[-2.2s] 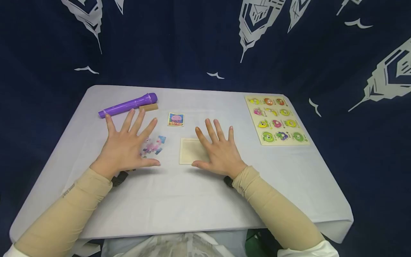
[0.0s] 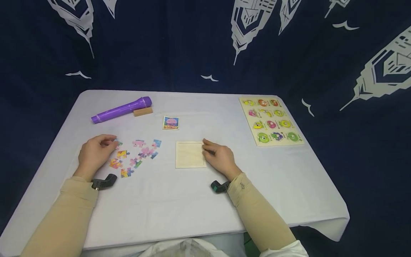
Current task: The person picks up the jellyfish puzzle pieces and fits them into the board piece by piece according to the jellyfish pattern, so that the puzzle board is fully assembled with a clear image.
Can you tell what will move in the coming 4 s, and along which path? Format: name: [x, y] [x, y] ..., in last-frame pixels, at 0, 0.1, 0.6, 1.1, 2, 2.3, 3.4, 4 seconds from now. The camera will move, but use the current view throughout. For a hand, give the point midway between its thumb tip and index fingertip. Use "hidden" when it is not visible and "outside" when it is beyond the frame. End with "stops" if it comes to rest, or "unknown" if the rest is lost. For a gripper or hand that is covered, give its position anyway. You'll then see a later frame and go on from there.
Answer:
blue and pink corner puzzle piece: [119, 144] [119, 145] [119, 145] [120, 145] [120, 144] [119, 142] [140, 144] [181, 148]
left hand: [120, 139] [120, 139] [119, 140] [119, 140] [119, 139] [119, 137] [141, 141] [182, 143]

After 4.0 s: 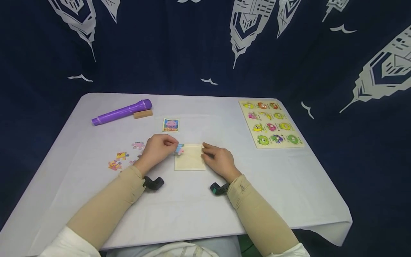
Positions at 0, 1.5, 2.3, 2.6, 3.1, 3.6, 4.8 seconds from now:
left hand: [181, 145] [187, 151] [187, 150] [187, 151] [170, 138] [135, 140] [142, 144]

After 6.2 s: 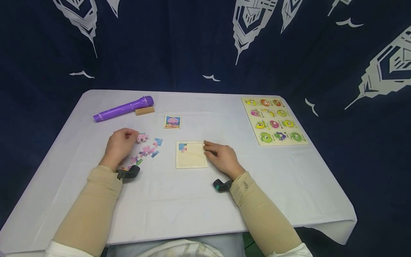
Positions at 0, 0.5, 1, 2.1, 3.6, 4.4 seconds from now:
pink jellyfish face puzzle piece: [143, 138] [162, 142] [180, 147] [191, 147] stops
left hand: [142, 134] [161, 138] [179, 143] [192, 144] stops

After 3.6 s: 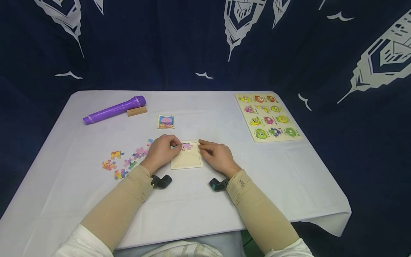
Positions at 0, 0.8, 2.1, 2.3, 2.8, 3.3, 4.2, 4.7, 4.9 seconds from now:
left hand: [185, 146] [185, 144] [163, 127] [148, 132] [156, 141] [156, 141] [155, 139] [155, 134] [161, 136]

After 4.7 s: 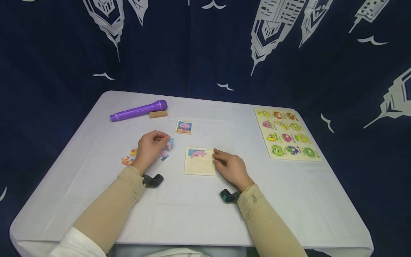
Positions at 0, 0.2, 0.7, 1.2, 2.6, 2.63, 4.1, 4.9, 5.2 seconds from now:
light blue corner puzzle piece: [170, 143] [176, 147] [195, 156] [209, 153] stops
left hand: [173, 137] [179, 140] [198, 150] [209, 149] [211, 153] [211, 153] [171, 137] [147, 148] [149, 151]

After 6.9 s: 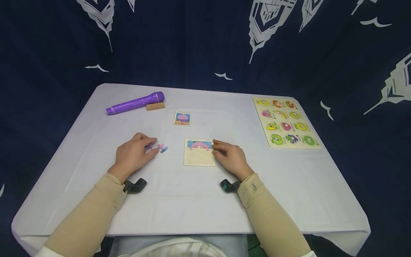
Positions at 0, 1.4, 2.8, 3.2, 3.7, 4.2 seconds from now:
pink puzzle piece with blue edge: [162, 148] [164, 150] [190, 148] [200, 151] [206, 152] [206, 152]
left hand: [161, 145] [164, 151] [191, 145] [202, 148] [210, 149] [210, 151]

